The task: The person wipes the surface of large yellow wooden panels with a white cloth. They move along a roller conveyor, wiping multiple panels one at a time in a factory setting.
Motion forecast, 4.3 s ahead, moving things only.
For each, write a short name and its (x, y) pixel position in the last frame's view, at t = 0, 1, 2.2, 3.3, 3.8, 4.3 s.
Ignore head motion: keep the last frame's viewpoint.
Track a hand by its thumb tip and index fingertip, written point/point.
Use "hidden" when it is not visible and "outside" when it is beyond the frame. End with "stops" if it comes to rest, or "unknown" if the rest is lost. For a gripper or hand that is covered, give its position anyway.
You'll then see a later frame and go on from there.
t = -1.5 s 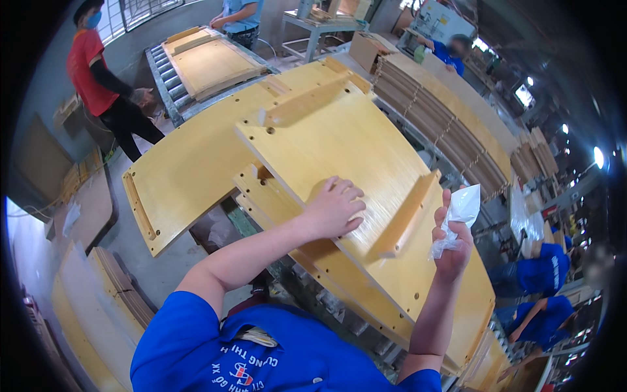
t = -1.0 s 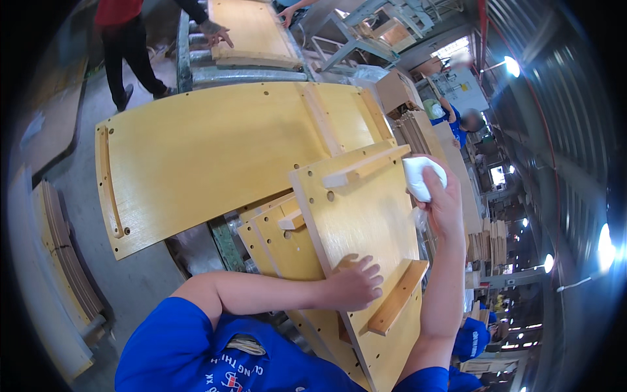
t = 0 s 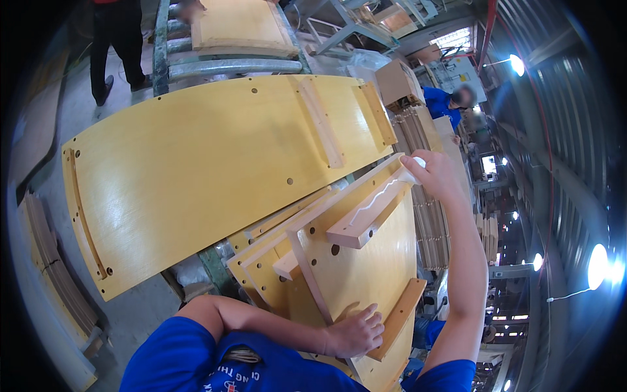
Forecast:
white cone-shaped glue bag: (413, 169) (417, 151) (389, 181) (348, 248) (347, 262) (362, 324)
left hand: (370, 345)/(372, 335) (371, 347)/(370, 341) (372, 340)/(371, 334) (350, 358)/(350, 355) (309, 341)/(306, 340) (306, 341)/(304, 337)
right hand: (403, 160)/(411, 164) (409, 144)/(417, 150) (381, 172)/(388, 176) (329, 245)/(345, 238) (330, 261)/(346, 258) (355, 319)/(361, 319)

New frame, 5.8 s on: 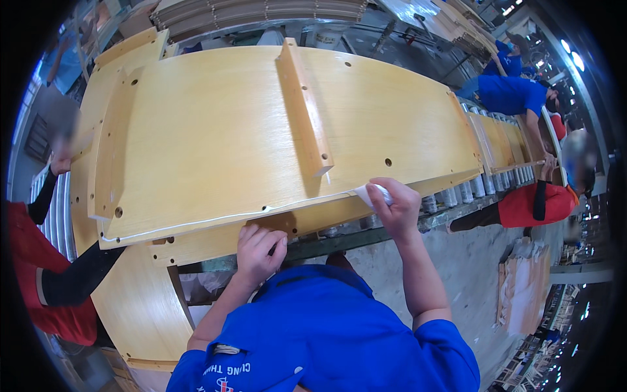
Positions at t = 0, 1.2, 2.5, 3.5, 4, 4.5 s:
white cone-shaped glue bag: (375, 194) (434, 180) (468, 174) (480, 172) (486, 178) hidden
left hand: (283, 239)/(283, 238) (313, 211)/(310, 204) (281, 210)/(274, 202) (282, 207)/(274, 203) (303, 202)/(294, 198) (323, 205)/(316, 205)
right hand: (370, 186)/(374, 184) (436, 171)/(434, 173) (470, 167)/(467, 169) (482, 164)/(481, 167) (493, 178)/(488, 173) (485, 202)/(499, 194)

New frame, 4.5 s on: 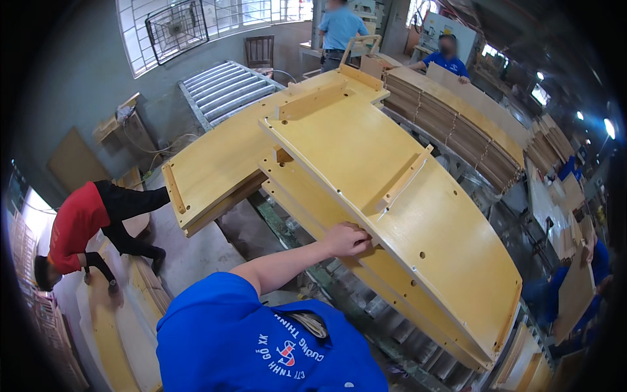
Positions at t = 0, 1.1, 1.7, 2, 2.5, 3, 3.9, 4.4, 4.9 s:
left hand: (372, 245)/(369, 242) outside outside unknown

